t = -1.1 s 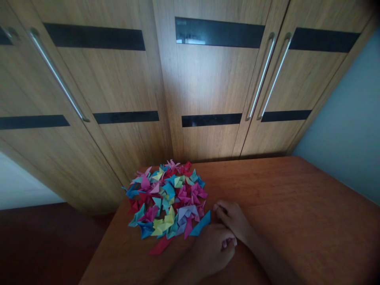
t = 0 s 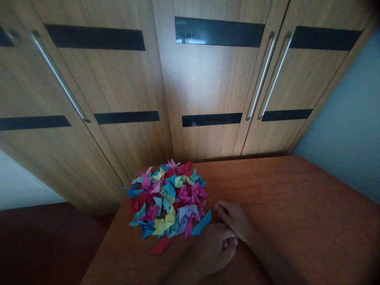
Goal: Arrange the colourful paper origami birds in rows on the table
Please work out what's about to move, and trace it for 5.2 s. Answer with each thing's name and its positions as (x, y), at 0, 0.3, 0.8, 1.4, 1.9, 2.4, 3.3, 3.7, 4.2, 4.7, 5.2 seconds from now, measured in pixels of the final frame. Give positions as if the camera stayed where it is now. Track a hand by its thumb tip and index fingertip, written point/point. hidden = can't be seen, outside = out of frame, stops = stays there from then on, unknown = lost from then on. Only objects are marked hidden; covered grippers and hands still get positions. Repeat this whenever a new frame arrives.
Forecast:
lavender origami bird: (192, 211) (192, 211) (192, 211) (192, 211) (192, 211) (192, 207) (193, 199) (207, 210) (210, 206) (215, 205) (218, 199)
left hand: (230, 245)/(236, 250) (230, 245)/(237, 250) (230, 245)/(237, 249) (230, 245)/(237, 250) (230, 245)/(237, 249) (202, 213)/(208, 209) (190, 204)/(190, 190) (205, 201)/(208, 195) (202, 203)/(206, 196) (203, 207)/(209, 206) (210, 202)/(215, 204)
right hand: (217, 206)/(217, 215) (217, 206)/(218, 215) (217, 206)/(217, 215) (217, 206)/(217, 215) (217, 206)/(217, 214) (217, 206)/(216, 215) (217, 206)/(215, 212) (215, 210)/(211, 201) (217, 205)/(214, 206) (223, 199)/(219, 201) (225, 194)/(220, 194)

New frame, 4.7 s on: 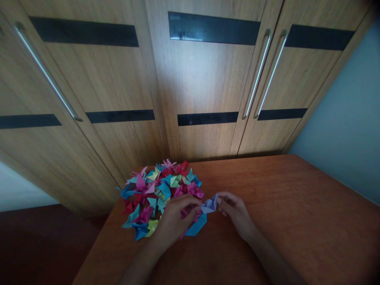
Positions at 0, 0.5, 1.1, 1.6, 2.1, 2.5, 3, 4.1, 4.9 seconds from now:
lavender origami bird: (210, 205) (214, 199) (211, 166) (211, 165) stops
left hand: (197, 208)/(204, 207) (205, 203)/(211, 204) (209, 166)/(210, 168) (210, 165)/(211, 167) (210, 166)/(211, 167) (200, 172)/(200, 171) (164, 229)/(170, 220) (170, 235)/(172, 234) (166, 232)/(169, 228)
right hand: (218, 199)/(215, 200) (221, 193)/(216, 194) (217, 196)/(214, 199) (216, 197)/(213, 200) (216, 197)/(213, 201) (215, 201)/(211, 204) (205, 222)/(198, 216) (205, 217)/(199, 215) (206, 217)/(199, 217)

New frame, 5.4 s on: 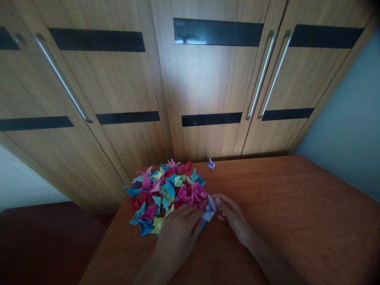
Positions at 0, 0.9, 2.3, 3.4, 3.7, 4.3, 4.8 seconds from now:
lavender origami bird: (210, 209) (225, 190) (220, 163) stops
left hand: (200, 219)/(205, 218) (218, 192)/(222, 191) (221, 164)/(222, 165) (189, 214)/(194, 214) (194, 238)/(200, 239) (191, 237)/(199, 240) (189, 235)/(197, 237)
right hand: (217, 199)/(210, 203) (233, 188)/(226, 190) (220, 196)/(216, 200) (218, 198)/(215, 195) (223, 174)/(226, 168) (222, 167)/(221, 164) (219, 171)/(218, 168)

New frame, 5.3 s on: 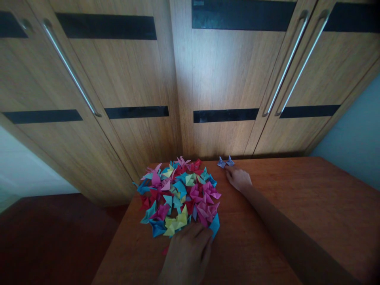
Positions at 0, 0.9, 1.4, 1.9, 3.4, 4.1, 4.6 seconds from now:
left hand: (205, 240)/(213, 243) (203, 239)/(210, 242) (197, 234)/(204, 234) (202, 220)/(207, 215) (232, 195)/(235, 193) (245, 159)/(244, 161) (244, 164)/(242, 162)
right hand: (228, 172)/(225, 169) (224, 173)/(221, 168) (226, 178)/(223, 173) (229, 197)/(223, 194) (240, 184)/(237, 190) (239, 188)/(233, 191) (238, 187)/(234, 193)

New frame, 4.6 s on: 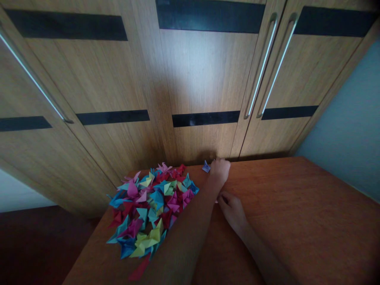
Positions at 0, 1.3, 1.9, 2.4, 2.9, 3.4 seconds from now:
pink origami bird: hidden (191, 223) (190, 221) (193, 211) (199, 221) (195, 219)
left hand: (228, 169)/(226, 167) (196, 188)/(197, 184) (181, 248)/(190, 237) (186, 231)/(191, 229) (189, 237)/(197, 227) (184, 232)/(191, 224)
right hand: (219, 196)/(214, 202) (215, 200)/(211, 205) (200, 217)/(194, 220) (201, 206)/(199, 207) (205, 204)/(206, 212) (200, 211)/(200, 216)

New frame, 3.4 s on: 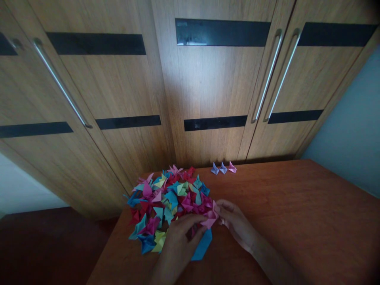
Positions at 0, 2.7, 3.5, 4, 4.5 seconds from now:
pink origami bird: (211, 216) (244, 165) (241, 168) stops
left hand: (202, 228)/(208, 221) (249, 167)/(247, 162) (166, 246)/(174, 232) (175, 251)/(184, 243) (196, 210)/(201, 198)

